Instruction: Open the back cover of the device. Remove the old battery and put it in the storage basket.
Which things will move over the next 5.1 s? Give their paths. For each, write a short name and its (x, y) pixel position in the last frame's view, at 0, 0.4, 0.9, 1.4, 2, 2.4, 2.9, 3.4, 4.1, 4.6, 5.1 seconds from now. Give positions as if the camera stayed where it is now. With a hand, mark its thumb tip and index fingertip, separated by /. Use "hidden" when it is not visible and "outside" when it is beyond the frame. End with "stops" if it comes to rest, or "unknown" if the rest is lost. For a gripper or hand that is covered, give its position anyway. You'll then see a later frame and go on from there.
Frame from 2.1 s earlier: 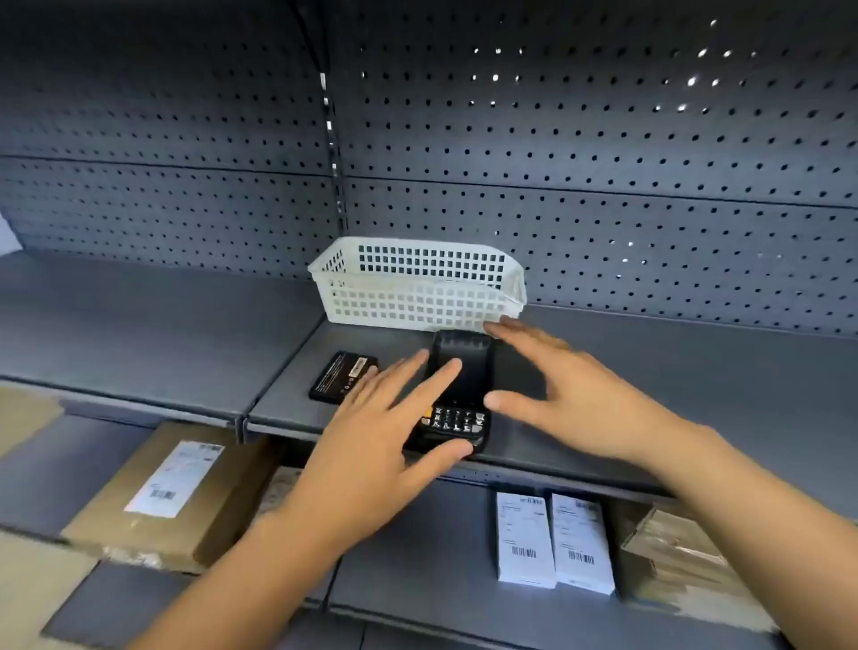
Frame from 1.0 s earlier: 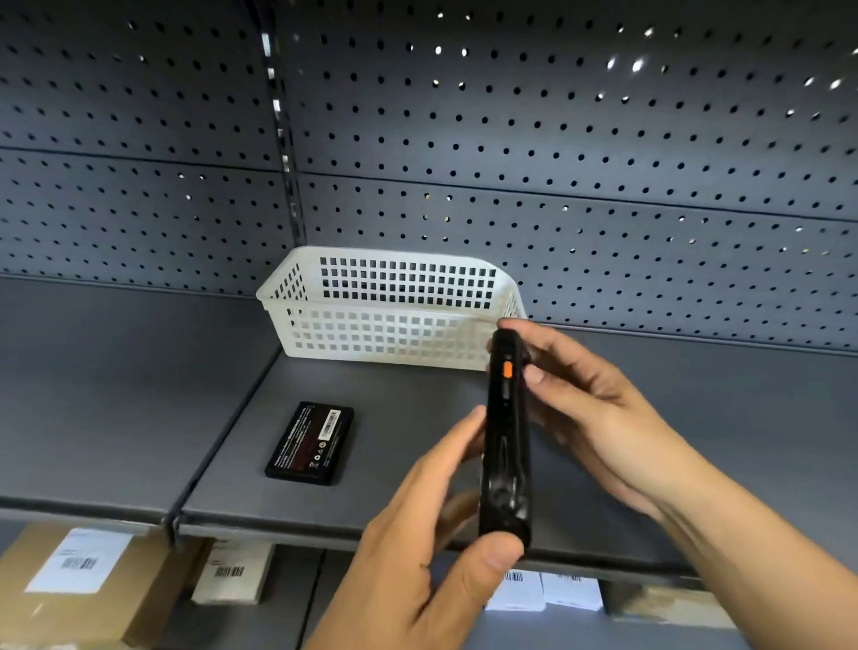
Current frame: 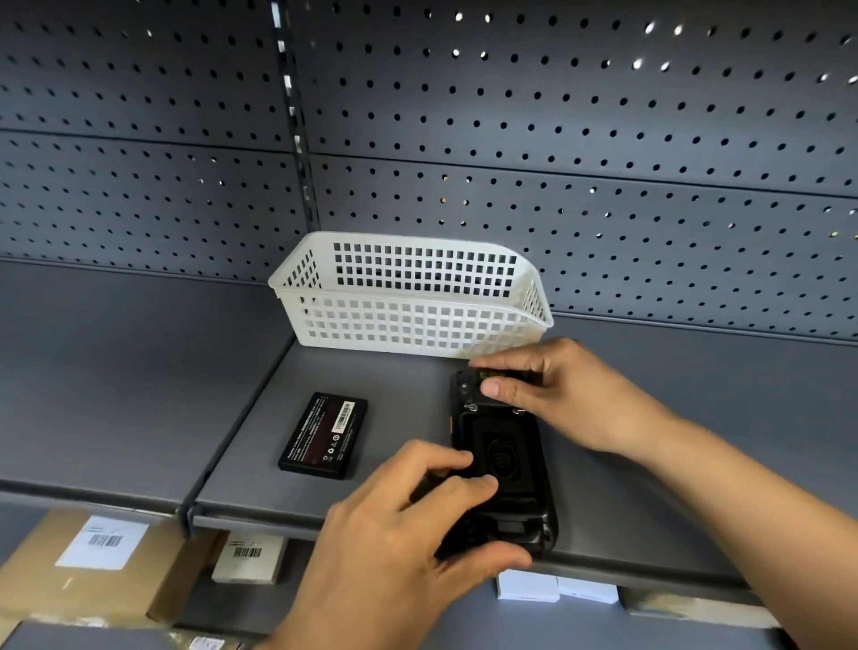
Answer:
black back cover: (503, 460) (501, 459) (501, 459) (501, 459) (501, 459) (501, 459) (501, 459) (509, 449) (706, 431) (708, 503) (726, 515)
left hand: (537, 562)/(503, 500) (467, 392)/(470, 339) (475, 408)/(468, 408) (480, 395)/(456, 395) (478, 390)/(452, 392) (475, 395)/(476, 375) (516, 550)/(514, 497) (509, 550)/(512, 495) (688, 505)/(700, 454) (728, 577)/(729, 543) (752, 579)/(762, 503)
right hand: (482, 392)/(467, 362) (537, 399)/(517, 357) (525, 403)/(516, 393) (520, 394)/(525, 400) (518, 391)/(524, 392) (527, 384)/(508, 372) (493, 429)/(480, 402) (520, 431)/(502, 391) (760, 409)/(712, 372) (720, 477)/(704, 442) (738, 475)/(730, 453)

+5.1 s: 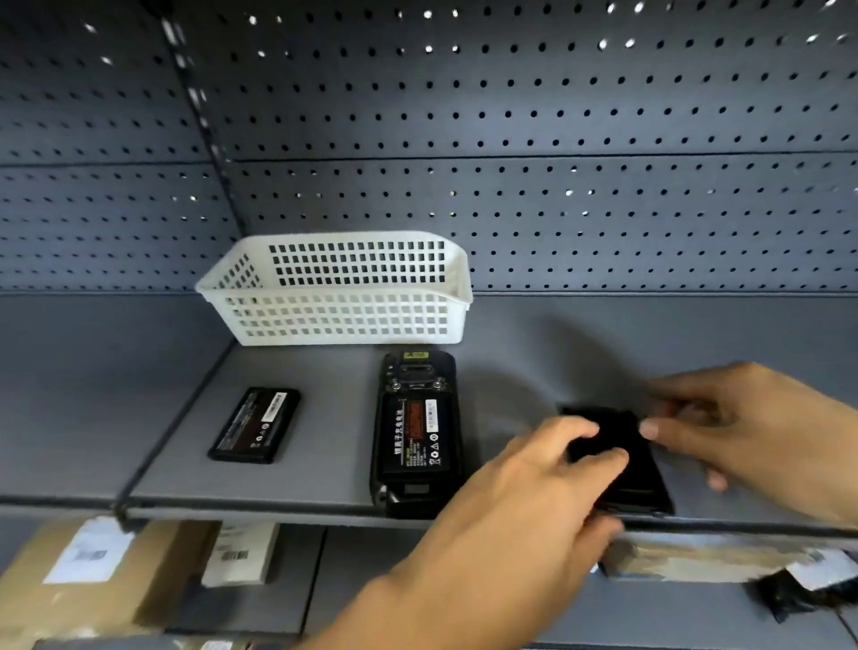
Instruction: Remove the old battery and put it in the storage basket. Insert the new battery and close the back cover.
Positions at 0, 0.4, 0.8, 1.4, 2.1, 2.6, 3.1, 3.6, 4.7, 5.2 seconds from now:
black back cover: (618, 460) (585, 430) stops
old black battery with red label: (417, 433) (417, 433) (417, 433) (408, 428) (388, 334) (363, 248) (366, 296) (359, 315) stops
new black battery with barcode: (255, 423) (255, 423) (255, 423) (255, 423) (255, 423) (255, 423) (255, 423) (255, 423) (215, 390) (329, 398)
left hand: (623, 512)/(636, 443) (396, 465)/(400, 394) (393, 476)/(403, 428) (379, 471)/(396, 419) (350, 389)/(361, 329) (345, 248)/(351, 234) (332, 293)/(333, 311) (263, 182)/(287, 177) (213, 444)/(192, 398) (321, 449)/(318, 394)
right hand: (629, 422)/(631, 404) (425, 478)/(402, 408) (426, 478)/(409, 428) (440, 458)/(433, 423) (403, 389)/(399, 343) (379, 256)/(373, 248) (381, 288)/(377, 304) (357, 213)/(342, 213) (228, 417)/(199, 347) (321, 477)/(339, 328)

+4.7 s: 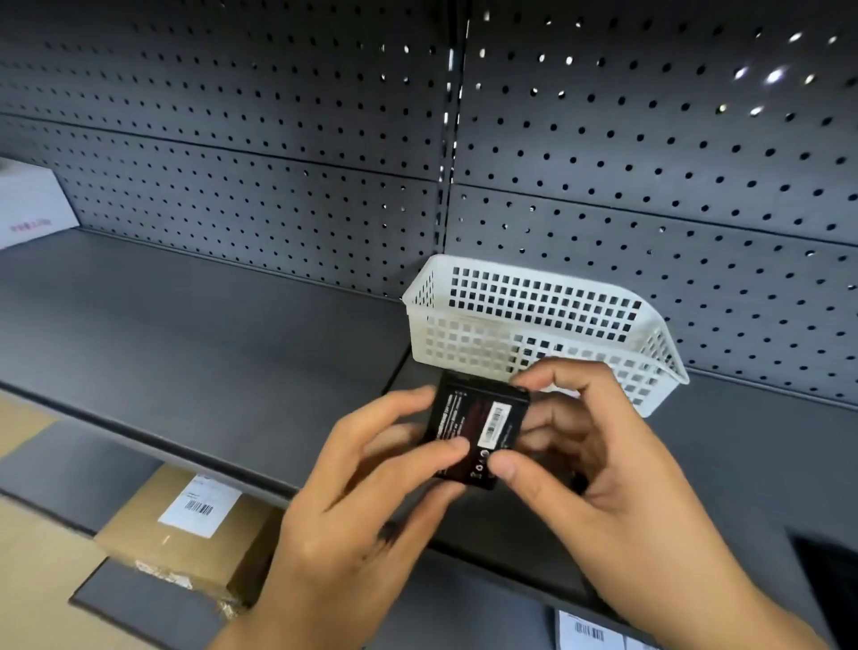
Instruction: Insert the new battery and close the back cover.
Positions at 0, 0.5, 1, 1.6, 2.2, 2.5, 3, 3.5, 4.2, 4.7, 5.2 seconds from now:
black back cover: (831, 587) (831, 587) (831, 587) (831, 587) (831, 587) (831, 587) (831, 587) outside outside (622, 465) (635, 502)
new black battery with barcode: (475, 429) (619, 480) (653, 542) (653, 522) (648, 524) (646, 525) (644, 526) (651, 532) (651, 532) (651, 532) hidden
left hand: (450, 480)/(455, 433) (593, 533)/(591, 468) (658, 596)/(655, 538) (679, 587)/(670, 517) (644, 571)/(653, 518) (639, 562)/(654, 522) (634, 564)/(649, 538) outside outside (629, 558)/(625, 463) (628, 572)/(631, 501)
right hand: (494, 465)/(513, 395) (661, 593)/(664, 413) (685, 629)/(661, 512) (692, 592)/(662, 508) (703, 604)/(668, 533) (711, 592)/(673, 533) (672, 582)/(663, 535) outside outside (664, 486)/(660, 403) (667, 522)/(659, 449)

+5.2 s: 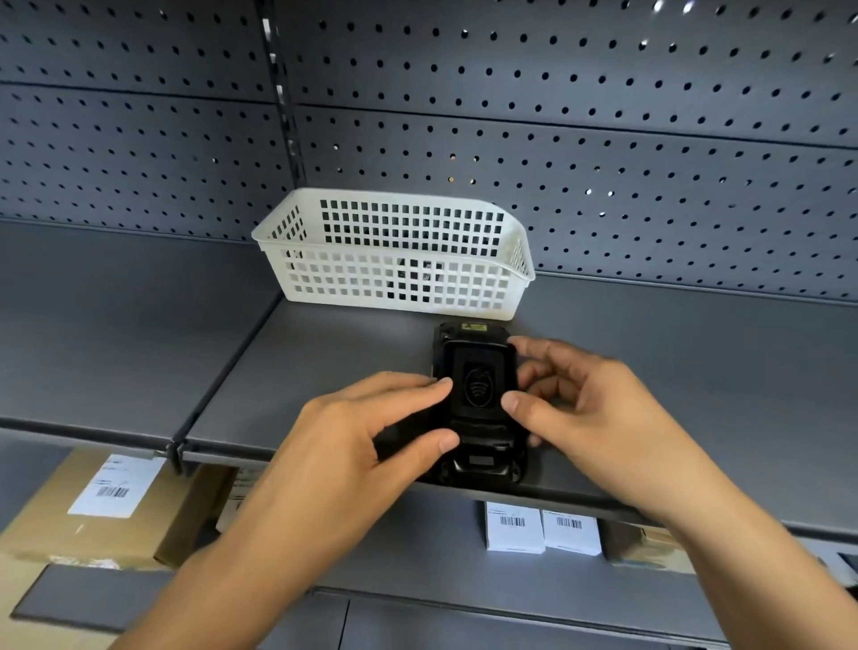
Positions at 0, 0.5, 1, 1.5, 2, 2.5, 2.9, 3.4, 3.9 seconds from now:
left hand: (452, 443)/(461, 385) (451, 451)/(460, 400) (455, 423)/(458, 418) (457, 372)/(470, 342) (457, 371)/(461, 353) (456, 369)/(455, 355) (457, 391)/(472, 366) (448, 411)/(464, 389) (466, 482)/(470, 419)
right hand: (501, 399)/(498, 339) (504, 408)/(500, 345) (499, 412)/(483, 368) (495, 377)/(492, 352) (497, 380)/(495, 358) (497, 377)/(501, 361) (510, 386)/(485, 376) (528, 420)/(489, 392) (541, 457)/(495, 418)

